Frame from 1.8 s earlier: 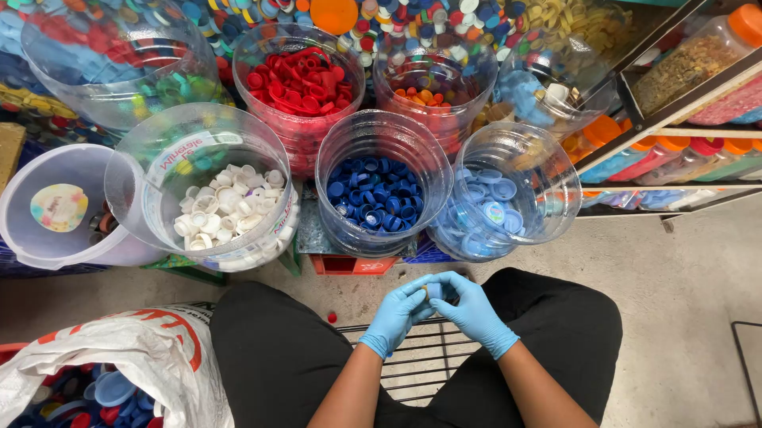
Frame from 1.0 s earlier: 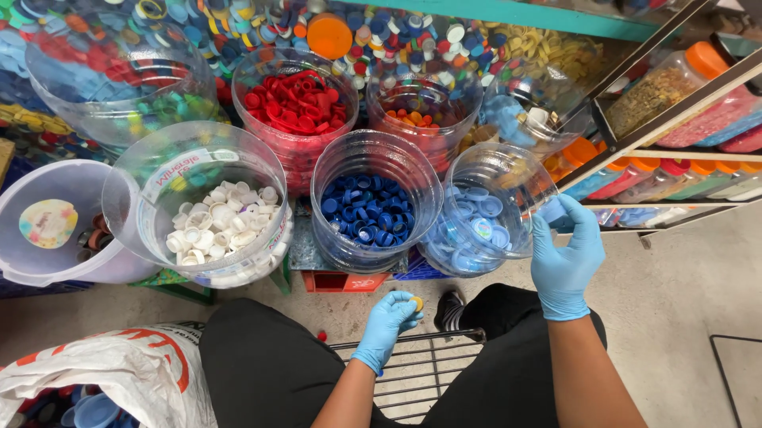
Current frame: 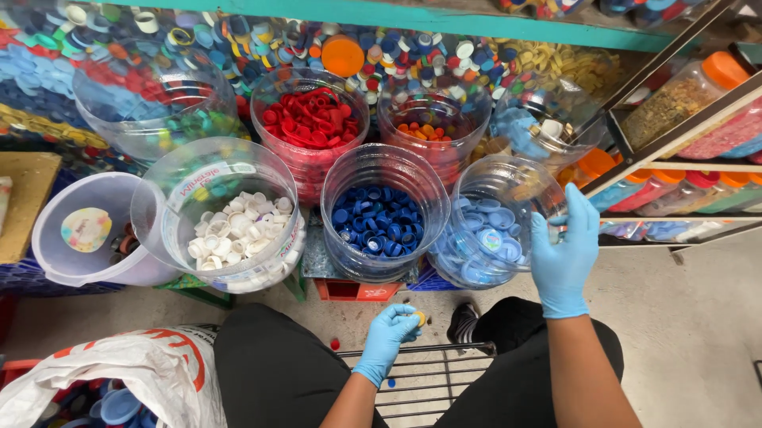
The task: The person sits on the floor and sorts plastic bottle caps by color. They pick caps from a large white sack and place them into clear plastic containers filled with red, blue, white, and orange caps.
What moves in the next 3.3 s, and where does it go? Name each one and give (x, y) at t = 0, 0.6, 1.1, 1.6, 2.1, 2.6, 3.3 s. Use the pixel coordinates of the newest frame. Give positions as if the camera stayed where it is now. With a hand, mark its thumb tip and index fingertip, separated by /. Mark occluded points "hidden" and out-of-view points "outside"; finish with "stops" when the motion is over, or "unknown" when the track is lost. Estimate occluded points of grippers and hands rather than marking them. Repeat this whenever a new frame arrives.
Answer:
yellow bottle cap: (419, 317) (422, 313) (431, 309) (430, 325) (432, 321) (437, 325) (444, 320)
dark blue bottle cap: hidden (416, 312) (426, 311) (425, 328) (428, 325) (433, 329) (439, 326)
left hand: (418, 316)/(417, 313) (414, 320)/(418, 313) (426, 319)/(427, 298) (428, 338)/(424, 322) (439, 332)/(427, 323) (442, 337)/(433, 328) (446, 331)/(447, 314)
right hand: (542, 215)/(570, 186) (415, 322)/(410, 300) (425, 316)/(419, 303) (431, 333)/(416, 318) (429, 328)/(419, 316) (436, 332)/(429, 319) (437, 326)/(434, 312)

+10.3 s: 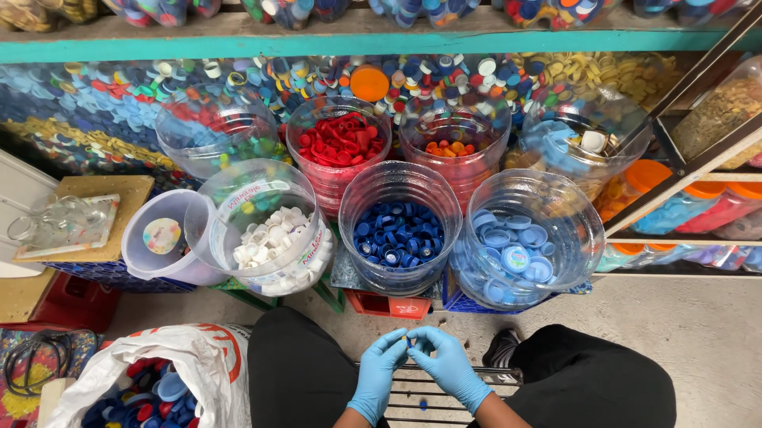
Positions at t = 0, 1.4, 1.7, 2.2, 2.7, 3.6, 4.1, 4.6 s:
yellow bottle cap: (410, 341) (412, 339) (411, 350) (412, 359) (413, 361) (403, 346) (399, 335) (404, 341)
dark blue bottle cap: hidden (412, 345) (412, 357) (412, 364) (413, 366) hidden hidden (409, 340)
left hand: (405, 340)/(405, 328) (406, 345)/(413, 343) (406, 357)/(407, 360) (406, 362)/(403, 368) (408, 366)/(405, 370) (409, 348)/(413, 345) (386, 332)/(392, 327) (410, 346)/(403, 332)
right hand: (409, 349)/(406, 337) (413, 341)/(410, 342) (411, 352)/(408, 356) (419, 359)/(411, 365) (415, 365)/(423, 368) (414, 344)/(413, 352) (407, 342)/(404, 337) (411, 333)/(413, 342)

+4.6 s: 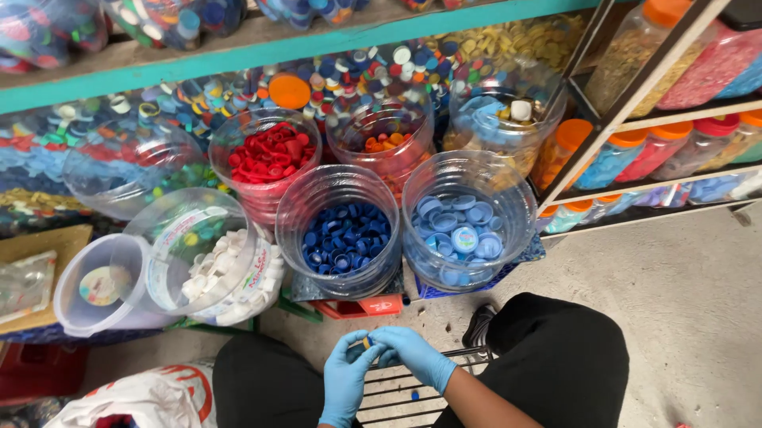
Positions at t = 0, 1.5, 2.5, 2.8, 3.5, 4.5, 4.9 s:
left hand: (375, 346)/(366, 333) (367, 345)/(365, 345) (384, 357)/(379, 350) (385, 361)/(382, 355) (384, 361)/(383, 352) (385, 357)/(389, 336) (385, 362)/(390, 347)
right hand: (372, 333)/(374, 342) (368, 351)/(366, 342) (375, 353)/(376, 346) (376, 355)/(374, 345) (375, 353)/(373, 343) (382, 348)/(380, 343) (389, 354)/(382, 350)

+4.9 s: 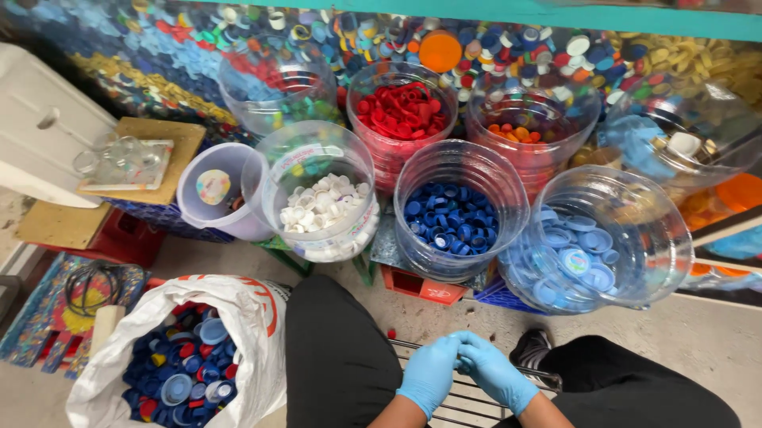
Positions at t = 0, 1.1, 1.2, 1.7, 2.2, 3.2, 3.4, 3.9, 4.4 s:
yellow bottle cap: hidden (454, 346) (453, 345) (452, 345) (449, 344) (443, 335) (445, 330) (440, 320) (362, 242)
left hand: (451, 357)/(457, 345) (450, 355)/(457, 341) (450, 356)/(458, 341) (455, 355)/(460, 338) (454, 352)/(453, 337) (445, 342)/(448, 324) (446, 339)/(450, 320) (446, 322)/(445, 308) (375, 251)/(359, 232)
right hand: (454, 351)/(447, 344) (452, 349)/(451, 334) (451, 350)/(450, 333) (453, 350)/(452, 330) (464, 339)/(461, 330) (536, 271)/(553, 232) (497, 318)/(493, 295) (450, 348)/(439, 331) (437, 364)/(433, 353)

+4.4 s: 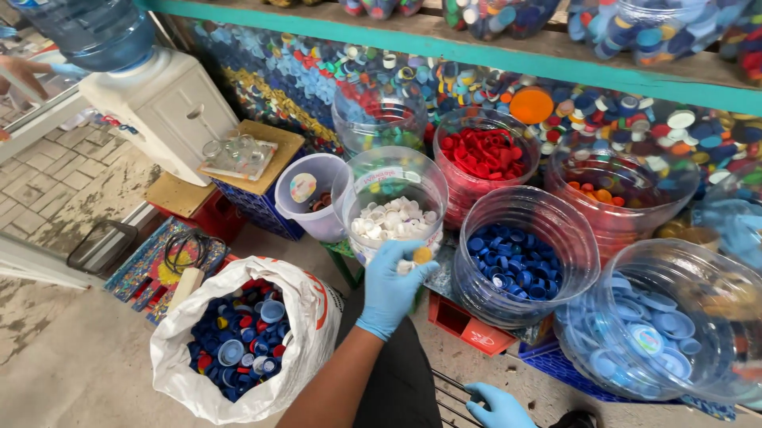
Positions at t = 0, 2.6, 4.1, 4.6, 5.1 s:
left hand: (433, 265)/(422, 245) (295, 295)/(298, 301) (212, 315)/(214, 312) (208, 306)/(216, 308) (205, 319)/(217, 320)

